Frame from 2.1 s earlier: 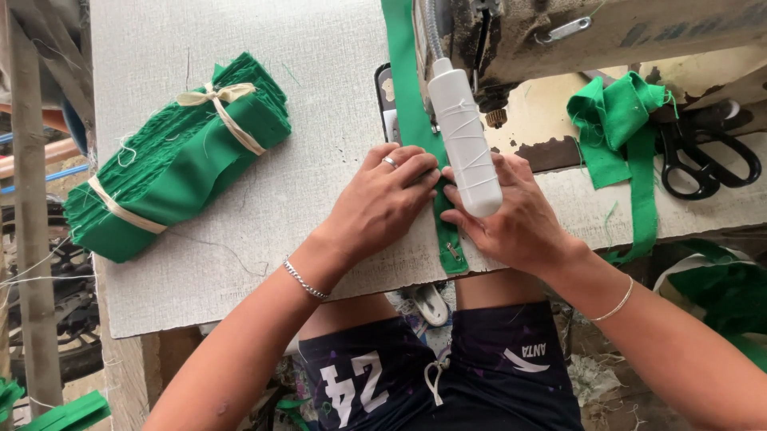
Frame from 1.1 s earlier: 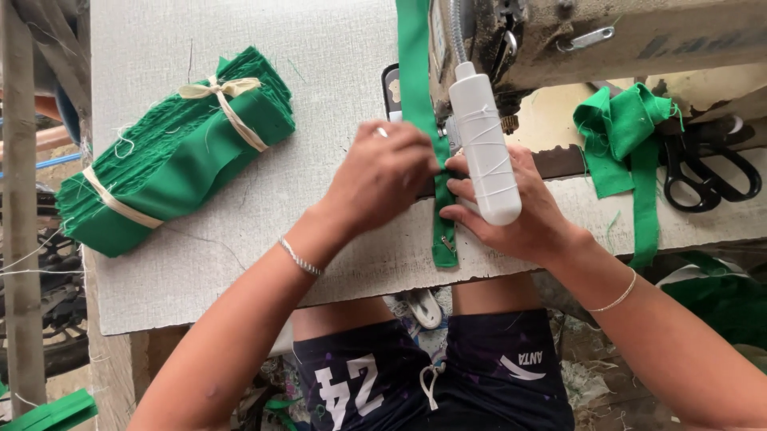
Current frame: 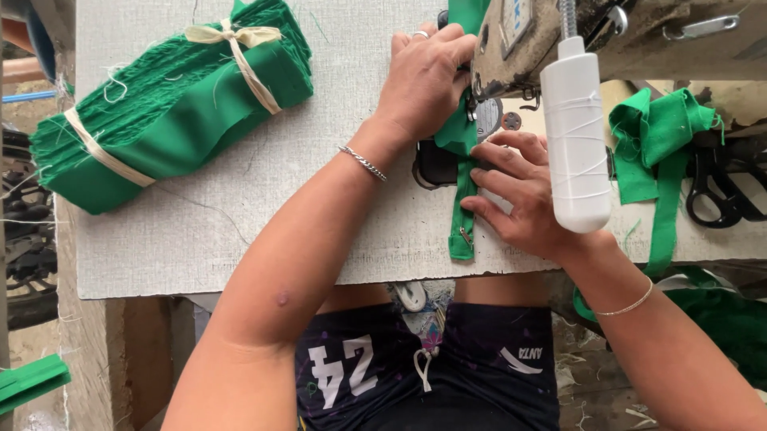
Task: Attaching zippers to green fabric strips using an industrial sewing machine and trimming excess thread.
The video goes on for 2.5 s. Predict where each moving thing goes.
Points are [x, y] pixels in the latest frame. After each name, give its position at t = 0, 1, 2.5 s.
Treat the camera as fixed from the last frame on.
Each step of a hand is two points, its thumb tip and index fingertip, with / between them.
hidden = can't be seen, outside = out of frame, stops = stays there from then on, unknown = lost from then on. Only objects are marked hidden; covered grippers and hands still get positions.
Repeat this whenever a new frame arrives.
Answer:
green zipper with attached fabric strip: [458, 129] [458, 114] [465, 109]
left hand: [467, 73]/[469, 74] [457, 57]/[451, 24] [465, 149]/[466, 143]
right hand: [465, 200]/[475, 181] [465, 178]/[479, 161] [469, 180]/[481, 129]

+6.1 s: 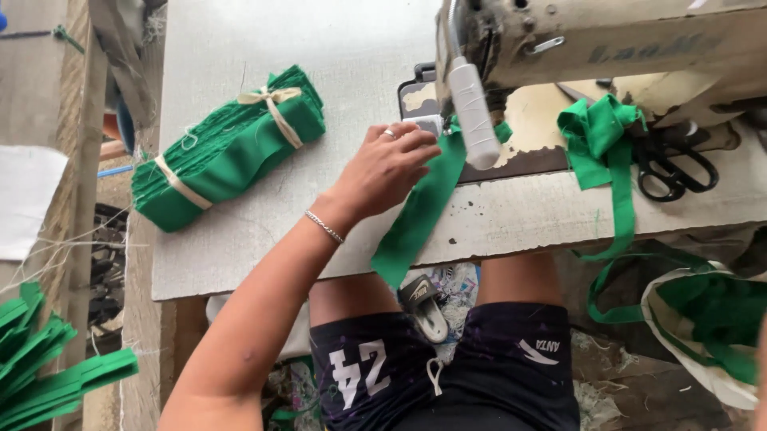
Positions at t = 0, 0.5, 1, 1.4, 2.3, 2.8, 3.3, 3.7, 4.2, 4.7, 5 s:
green zipper with attached fabric strip: [436, 180] [432, 204] [425, 223] [429, 224] stops
green fabric strip: [235, 162] [235, 162] [235, 162] [235, 162] [251, 148] [250, 149] [267, 167] [474, 333] [473, 304] [478, 302] [478, 294]
left hand: [425, 171]/[440, 153] [437, 193]/[439, 167] [439, 255]/[423, 222] [429, 210]/[430, 201] [253, 133]/[251, 131] [245, 137]/[238, 126] [310, 245]/[269, 228] [467, 319]/[456, 295] [473, 339]/[476, 289] [463, 300]/[467, 291] [469, 300]/[470, 296]

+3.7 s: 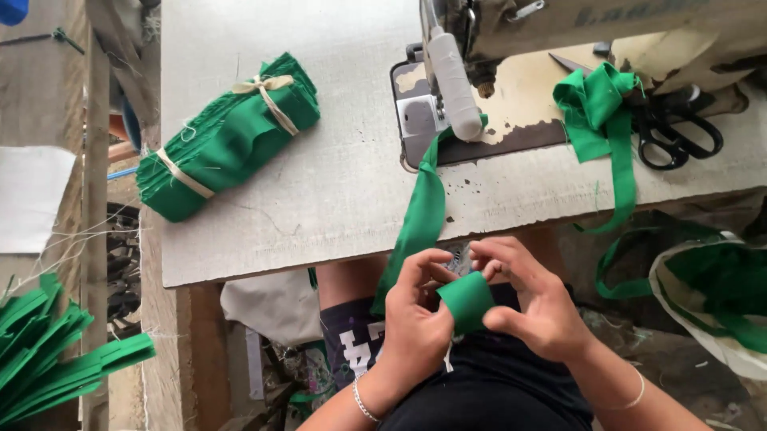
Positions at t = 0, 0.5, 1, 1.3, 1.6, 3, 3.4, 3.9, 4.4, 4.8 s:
green zipper with attached fabric strip: [427, 201] [427, 201] [427, 201] [427, 201] [430, 217] [408, 211] [413, 213] [427, 222] [435, 218] [438, 199]
green fabric strip: [467, 302] [467, 275] [471, 273] [471, 266] [463, 269] [412, 248] [431, 255] [454, 226] [477, 198] [487, 197]
left hand: [462, 290]/[450, 267] [466, 307]/[469, 259] [456, 270]/[460, 262] [462, 270]/[463, 266] [435, 191]/[458, 174] [406, 182]/[420, 181] [402, 183]/[417, 181] [435, 231]/[440, 193] [435, 221]/[447, 188] [443, 193]/[447, 159]
right hand: [492, 323]/[469, 251] [478, 255]/[477, 267] [487, 272]/[464, 240] [468, 276]/[460, 262] [469, 268]/[465, 265] [417, 251]/[419, 249] [436, 258]/[440, 255] [450, 261]/[452, 259] [466, 153]/[470, 147] [486, 121]/[499, 127]

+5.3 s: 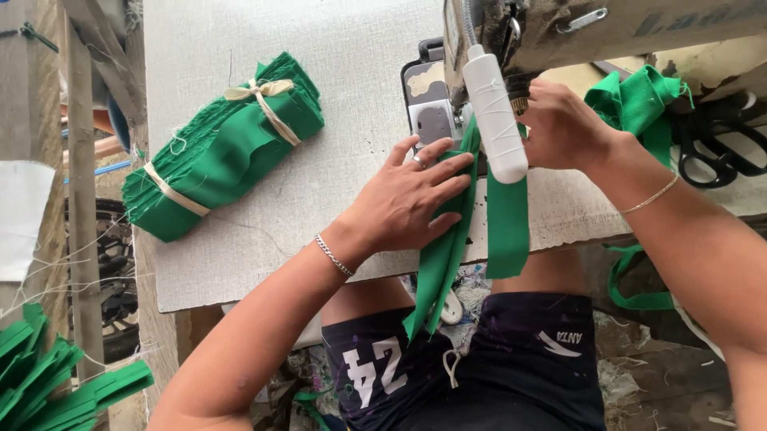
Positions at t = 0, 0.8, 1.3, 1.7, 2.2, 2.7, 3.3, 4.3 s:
green zipper with attached fabric strip: [453, 215] [449, 210] [446, 205] [446, 213] [448, 212] [447, 206] [444, 210] [444, 200]
green fabric strip: [508, 206] [511, 258] [489, 219] [485, 224] [487, 213] [492, 229] [480, 221] [457, 245]
left hand: [458, 217]/[465, 182] [460, 226]/[447, 178] [458, 230]/[441, 175] [451, 195]/[437, 167] [439, 185]/[438, 152] [438, 182]/[435, 155] [444, 163]/[434, 157] [432, 159]/[433, 152]
right hand: [497, 133]/[525, 134] [480, 213]/[479, 206] [453, 154]/[452, 146] [451, 181]/[449, 176] [459, 159]/[458, 150] [468, 188]/[466, 182] [440, 150]/[440, 142] [466, 194]/[460, 182]

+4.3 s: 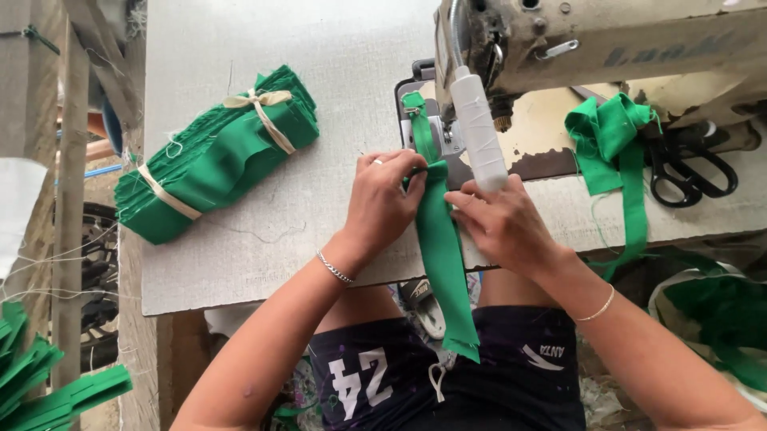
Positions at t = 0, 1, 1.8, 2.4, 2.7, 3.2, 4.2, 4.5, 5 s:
green zipper with attached fabric strip: [434, 213] [436, 197] [437, 199] [438, 195] [438, 197] [438, 199] [444, 176] [443, 169] [442, 167]
green fabric strip: [445, 257] [430, 246] [436, 253] [437, 249] [437, 249] [437, 250] [445, 230] [445, 221] [444, 220]
left hand: [423, 174]/[424, 167] [420, 168]/[430, 165] [432, 170]/[430, 173] [432, 171]/[432, 175] [427, 178]/[434, 177] [426, 182]/[427, 184] [437, 152]/[440, 147] [435, 146]/[424, 152] [443, 146]/[422, 152]
right hand: [455, 208]/[449, 196] [448, 225]/[434, 196] [458, 225]/[437, 206] [456, 224]/[440, 206] [456, 220]/[441, 204] [455, 218]/[441, 204] [472, 164]/[452, 143] [456, 176]/[451, 153] [454, 172]/[445, 156]

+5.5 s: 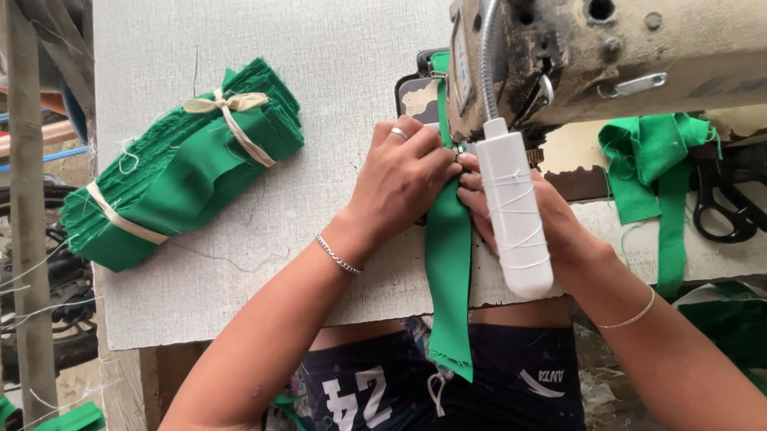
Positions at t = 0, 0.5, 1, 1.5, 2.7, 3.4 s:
green zipper with attached fabric strip: [451, 198] [453, 204] [450, 212] stops
green fabric strip: [449, 261] [449, 266] [445, 268] [443, 271] stops
left hand: [458, 158]/[441, 169] [465, 178]/[449, 173] [459, 189]/[446, 181] [461, 190]/[444, 183] [458, 180]/[445, 185] [451, 172]/[440, 184]
right hand: [470, 204]/[462, 192] [482, 144]/[479, 131] [464, 153]/[472, 148] [466, 174]/[467, 160] [461, 203]/[467, 157] [457, 209]/[463, 175]

